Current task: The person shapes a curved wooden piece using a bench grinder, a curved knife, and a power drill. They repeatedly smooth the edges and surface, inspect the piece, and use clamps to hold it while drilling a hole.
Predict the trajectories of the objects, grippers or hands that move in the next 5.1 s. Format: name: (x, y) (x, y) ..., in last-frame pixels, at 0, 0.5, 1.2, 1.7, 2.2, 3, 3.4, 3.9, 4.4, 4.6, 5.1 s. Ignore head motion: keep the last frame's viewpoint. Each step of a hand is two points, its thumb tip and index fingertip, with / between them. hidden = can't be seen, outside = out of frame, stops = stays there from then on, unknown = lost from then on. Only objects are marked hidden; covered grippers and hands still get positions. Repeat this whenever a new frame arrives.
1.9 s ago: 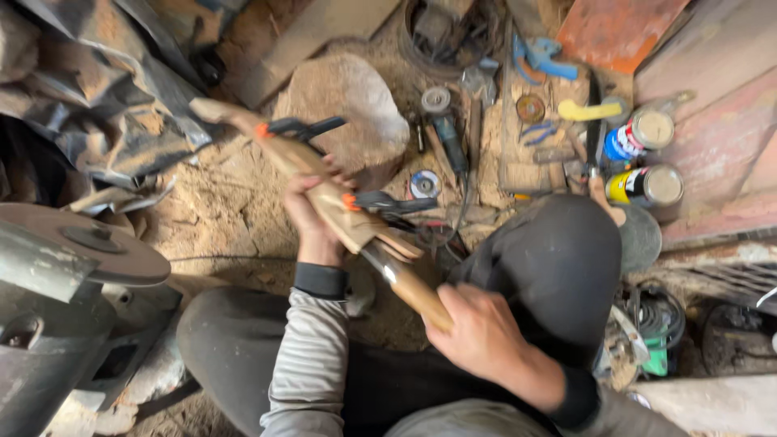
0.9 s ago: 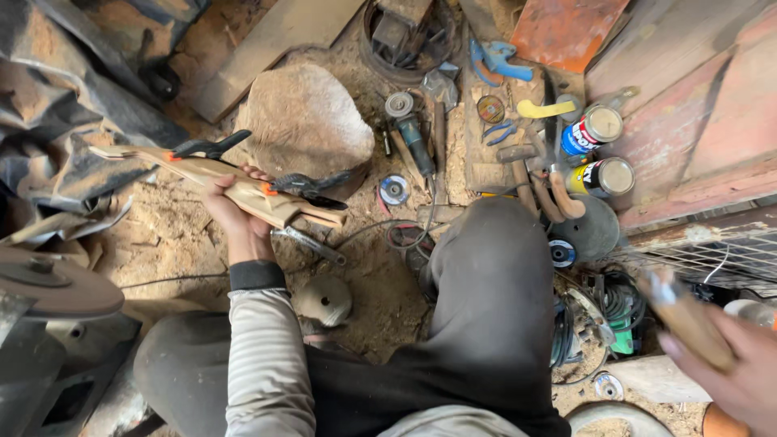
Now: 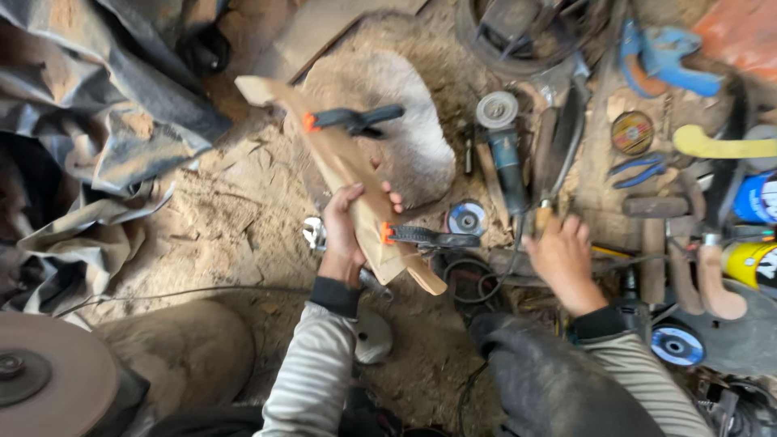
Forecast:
curved wooden sheath piece: (346, 182) (315, 185) (409, 206) (361, 128) (372, 135) (384, 294) outside stops
curved knife with wooden handle: (559, 164) (550, 190) stops
black spring clamp with orange tips: (427, 237) (425, 247) (546, 146) stops
black spring clamp with orange tips: (352, 119) (375, 104) (461, 183) (510, 182) (545, 171) stops
Bosch power drill: hidden hidden hidden (655, 304) (659, 351) outside outside outside outside outside outside
left hand: (359, 187)/(378, 161) (347, 195)/(375, 162) (409, 250)/(426, 242) (379, 174)/(371, 167) (363, 147)/(345, 133) (428, 318)/(412, 265) outside/(574, 396) outside (627, 286)/(643, 297) outside/(691, 430) (319, 382)/(283, 358)
right hand: (517, 240)/(551, 223) (413, 279)/(422, 262) (440, 218)/(438, 173) (520, 194)/(556, 186) (591, 389)/(608, 377) outside outside outside outside outside outside

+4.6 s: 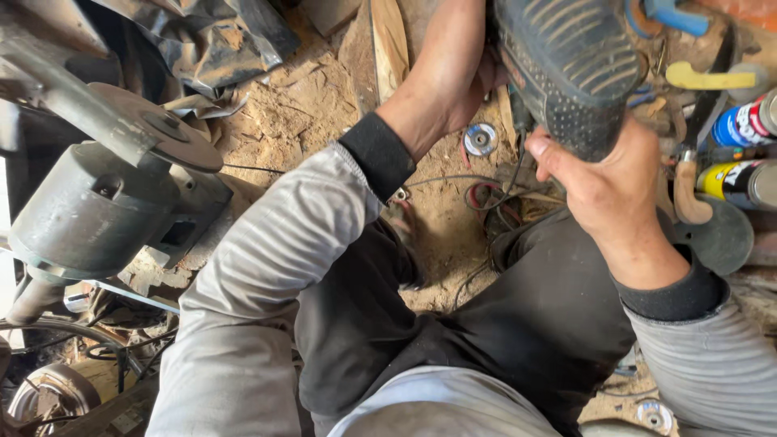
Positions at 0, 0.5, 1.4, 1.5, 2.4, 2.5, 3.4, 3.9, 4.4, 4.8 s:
curved wooden sheath piece: (388, 46) (388, 46) (388, 46) (388, 46) outside outside outside (349, 16) (387, 12) (368, 83)
Bosch power drill: (565, 67) (546, 63) (519, 57) (540, 59) (626, 144) (633, 147) (616, 147) (631, 162) (634, 167) (586, 147)
dark flat blade-shaped template: hidden hidden hidden hidden (360, 67) (308, 100) (324, 145) stops
left hand: outside (351, 212)/(326, 192) (329, 247)/(322, 222) (331, 188)/(323, 163) (386, 62)/(382, 27) (378, 62)/(363, 37) (313, 48)/(320, 34) (365, 109)/(374, 114) (420, 76)/(413, 75) (407, 83)/(416, 85)
right hand: (538, 141)/(542, 135) (475, 171)/(472, 135) (515, 161)/(511, 136) (527, 161)/(526, 132) (612, 215)/(607, 212) (616, 222)/(610, 219) (614, 228)/(606, 220) (621, 242)/(611, 230) (635, 246)/(623, 230) (588, 195)/(581, 176)

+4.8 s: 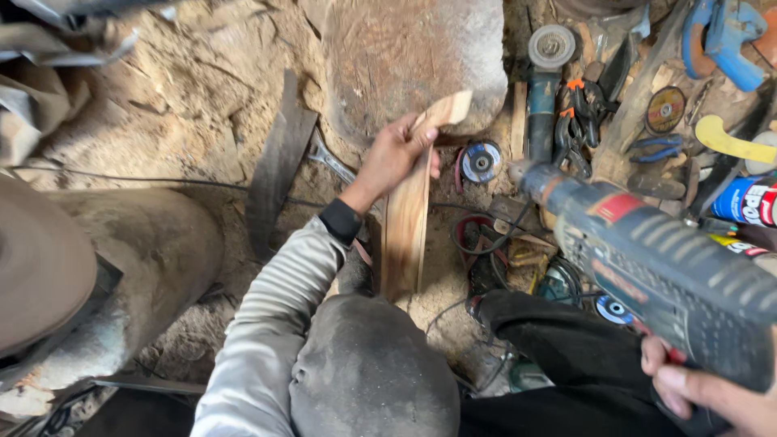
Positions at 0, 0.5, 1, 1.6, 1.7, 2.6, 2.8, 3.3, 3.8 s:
curved wooden sheath piece: (409, 200) (393, 216) (385, 225) (389, 217) (390, 213) (431, 162) (431, 160) (410, 196) (386, 197)
Bosch power drill: (649, 267) (595, 191) (547, 184) (548, 180) (558, 177) (645, 172) (646, 181) (584, 186) (545, 170)
left hand: (435, 130)/(443, 127) (418, 154)/(423, 157) (413, 155)/(425, 153) (414, 159)/(420, 159) (414, 155)/(427, 159) (469, 188)/(446, 156) (467, 179)/(446, 140) (426, 136)/(446, 146) (427, 139)/(440, 147)
right hand: (673, 381)/(658, 337) (629, 298)/(621, 279) (574, 261)/(572, 246) (575, 263)/(559, 235) (587, 265)/(572, 243) (678, 287)/(671, 290) (681, 288)/(675, 293) (609, 277)/(602, 254) (563, 251)/(550, 220)

